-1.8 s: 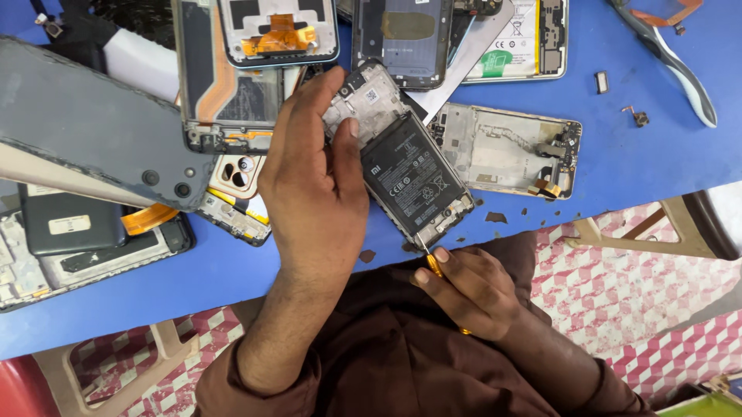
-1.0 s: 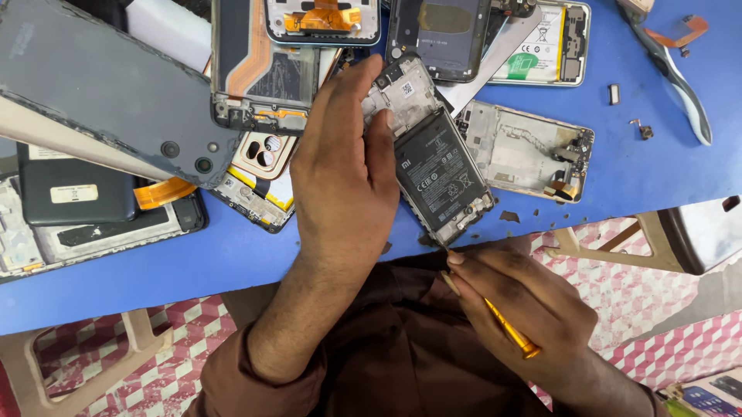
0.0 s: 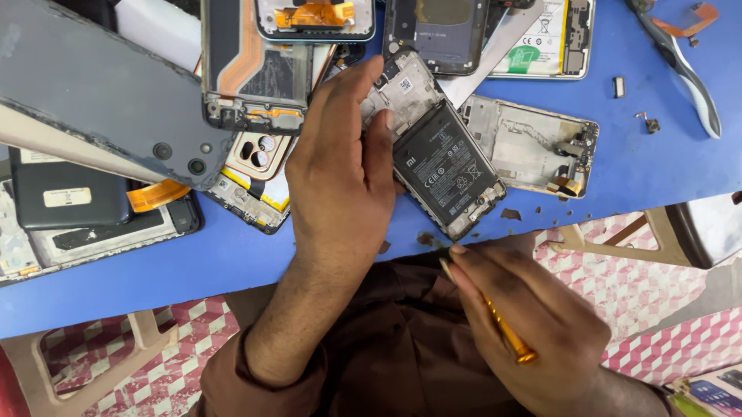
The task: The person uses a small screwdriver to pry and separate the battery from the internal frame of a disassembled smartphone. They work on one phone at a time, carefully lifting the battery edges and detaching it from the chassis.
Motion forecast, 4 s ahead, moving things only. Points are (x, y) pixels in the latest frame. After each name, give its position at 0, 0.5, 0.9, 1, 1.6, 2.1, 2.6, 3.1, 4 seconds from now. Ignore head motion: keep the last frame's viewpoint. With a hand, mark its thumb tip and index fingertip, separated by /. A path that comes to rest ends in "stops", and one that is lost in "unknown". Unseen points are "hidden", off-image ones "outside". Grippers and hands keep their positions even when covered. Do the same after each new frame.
small gold screwdriver: (487, 302) (481, 309) (514, 313) (510, 306) (509, 297) (513, 290) (524, 275) (526, 258) (480, 257)
right hand: (455, 271)/(463, 251) (453, 269)/(461, 254) (481, 280)/(494, 267) (480, 277)/(490, 262) (474, 272)/(479, 254) (479, 264)/(485, 250) (490, 256)/(487, 244) (507, 258)/(499, 238) (487, 275)/(494, 259)

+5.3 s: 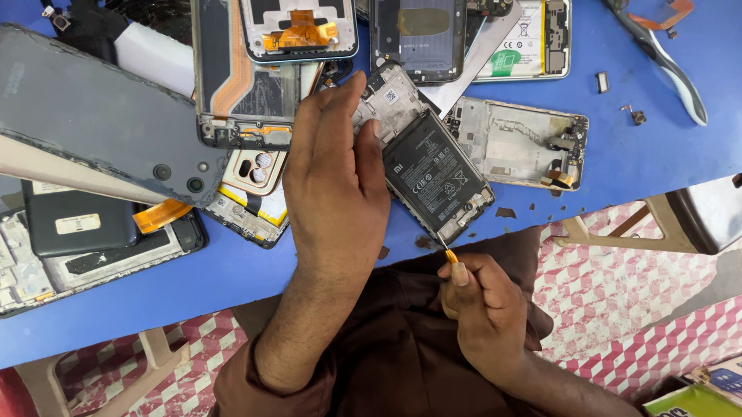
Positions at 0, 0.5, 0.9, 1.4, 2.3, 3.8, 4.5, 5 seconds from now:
opened smartphone frame with black Mi battery: (419, 154) (419, 155) (420, 142) (434, 147) (427, 155) (428, 161) (428, 165) (424, 167)
small gold screwdriver: (457, 265) (456, 265) (463, 258) (461, 258) (456, 261) (512, 269) (491, 269) (477, 270)
left hand: (371, 124)/(358, 79) (370, 126)/(360, 80) (367, 129)/(353, 82) (379, 128)/(363, 71) (392, 127)/(367, 79) (391, 127)/(368, 89) stops
right hand: (459, 272)/(445, 278) (460, 271)/(443, 281) (477, 262)/(458, 281) (473, 262)/(457, 284) (468, 267)/(448, 287) (490, 268)/(485, 240) (501, 268)/(499, 251) (473, 279)/(483, 267)

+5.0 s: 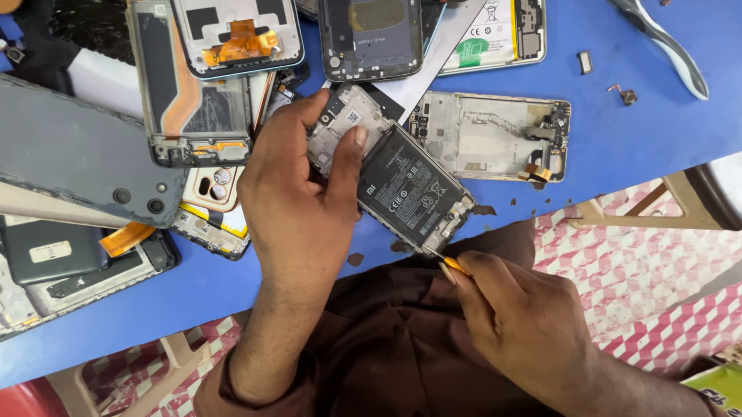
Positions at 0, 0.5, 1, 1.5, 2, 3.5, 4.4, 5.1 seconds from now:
small gold screwdriver: (460, 269) (457, 268) (446, 263) (466, 264) (466, 258) (448, 255) (461, 258) (462, 254)
left hand: (354, 133)/(323, 101) (362, 129)/(323, 97) (364, 131)/(328, 99) (361, 142)/(332, 107) (353, 132)/(315, 104) (354, 132)/(320, 105) (358, 138)/(328, 97) (431, 258)/(434, 180)
right hand: (458, 278)/(467, 266) (449, 266)/(451, 266) (456, 266)/(451, 295) (466, 281)/(473, 262) (461, 271)/(481, 263) (445, 257)/(443, 257) (454, 260)/(461, 247) (457, 265)/(466, 255)

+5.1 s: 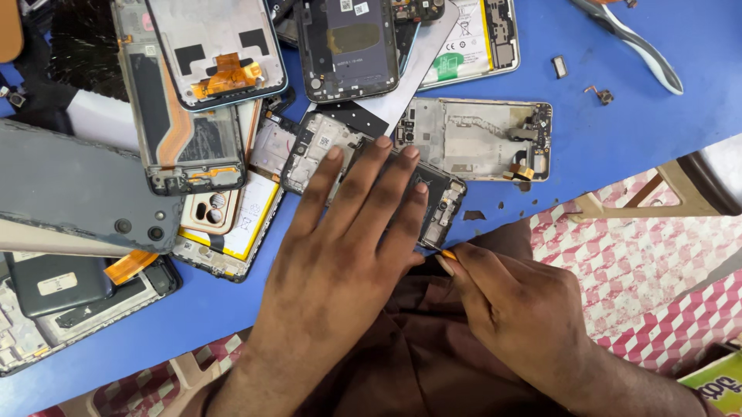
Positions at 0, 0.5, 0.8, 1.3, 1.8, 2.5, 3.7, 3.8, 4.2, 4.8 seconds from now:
left hand: (420, 262)/(414, 187) (395, 222)/(416, 175) (398, 215)/(421, 174) (406, 219)/(430, 172) (418, 219)/(435, 172) (409, 223)/(435, 173) (404, 219)/(433, 173) (405, 218)/(432, 174) (405, 219)/(434, 169) (405, 252)/(384, 197)
right hand: (448, 267)/(456, 257) (449, 272)/(462, 253) (448, 271)/(464, 252) (455, 276)/(445, 243) (456, 266)/(446, 240) (455, 269)/(446, 242) (451, 259)/(441, 236) (453, 258)/(442, 236) (459, 267)/(442, 239) (448, 267)/(436, 243)

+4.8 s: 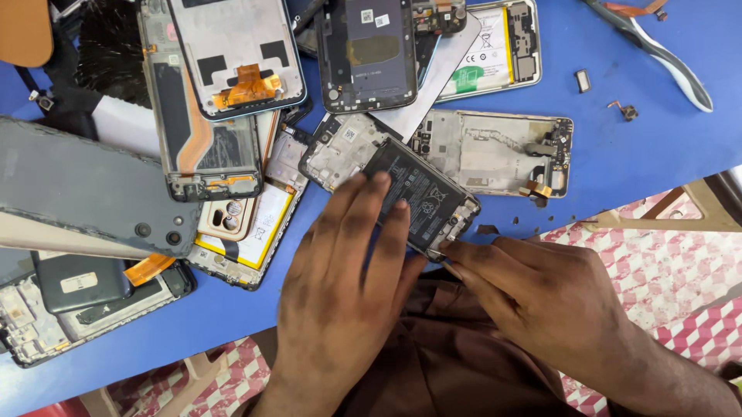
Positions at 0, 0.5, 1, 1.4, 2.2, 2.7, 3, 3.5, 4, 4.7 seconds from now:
opened smartphone frame with black Mi battery: (390, 185) (398, 183) (404, 184) (409, 183) (410, 182) (410, 184) (409, 185) (408, 182) (416, 183) (427, 185)
small gold screwdriver: hidden hidden hidden hidden (476, 260) (486, 254) (492, 251) (502, 246) (501, 248) (548, 244)
left hand: (417, 261)/(397, 206) (425, 260)/(389, 185) (425, 253)/(398, 188) (412, 226)/(406, 197) (435, 230)/(409, 204) (428, 228)/(409, 209) (418, 224)/(408, 207) (404, 235)/(406, 206) (433, 243)/(412, 203) (435, 237)/(404, 200)
right hand: (461, 277)/(449, 252) (457, 273)/(449, 244) (461, 274)/(455, 244) (465, 272)/(463, 243) (504, 301)/(492, 258) (492, 254)/(491, 237) (497, 262)/(500, 246) (490, 253)/(508, 248) (481, 247)/(501, 249) (522, 248)/(537, 222)

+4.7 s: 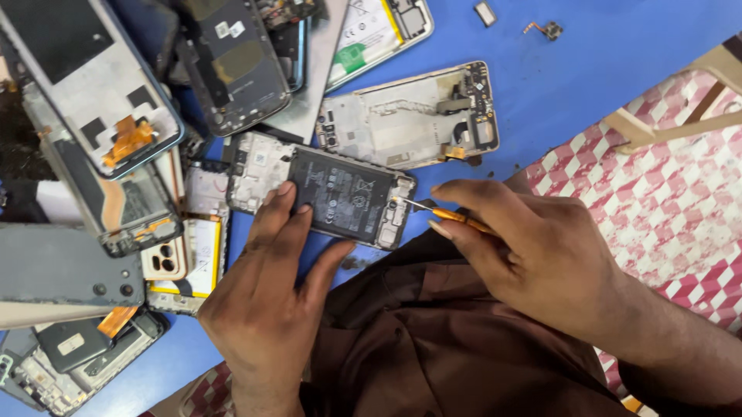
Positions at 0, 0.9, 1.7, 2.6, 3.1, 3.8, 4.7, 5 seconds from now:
opened smartphone frame with black Mi battery: (321, 190) (320, 189) (310, 194) (294, 195) stops
small gold screwdriver: (467, 221) hidden hidden (422, 256) (426, 255) (406, 246) hidden hidden
left hand: (347, 241)/(297, 213) (336, 233)/(298, 206) (313, 240)/(286, 211) (301, 238)/(282, 219) (314, 241)/(283, 215) (307, 215)/(296, 176) (344, 215)/(348, 178) (346, 199)/(354, 153)
right hand: (442, 231)/(448, 200) (418, 265)/(415, 241) (416, 272)/(411, 249) (405, 253)/(413, 242) (406, 246)/(419, 247) (402, 254)/(418, 253) (395, 267)/(432, 270) (398, 263)/(431, 264)

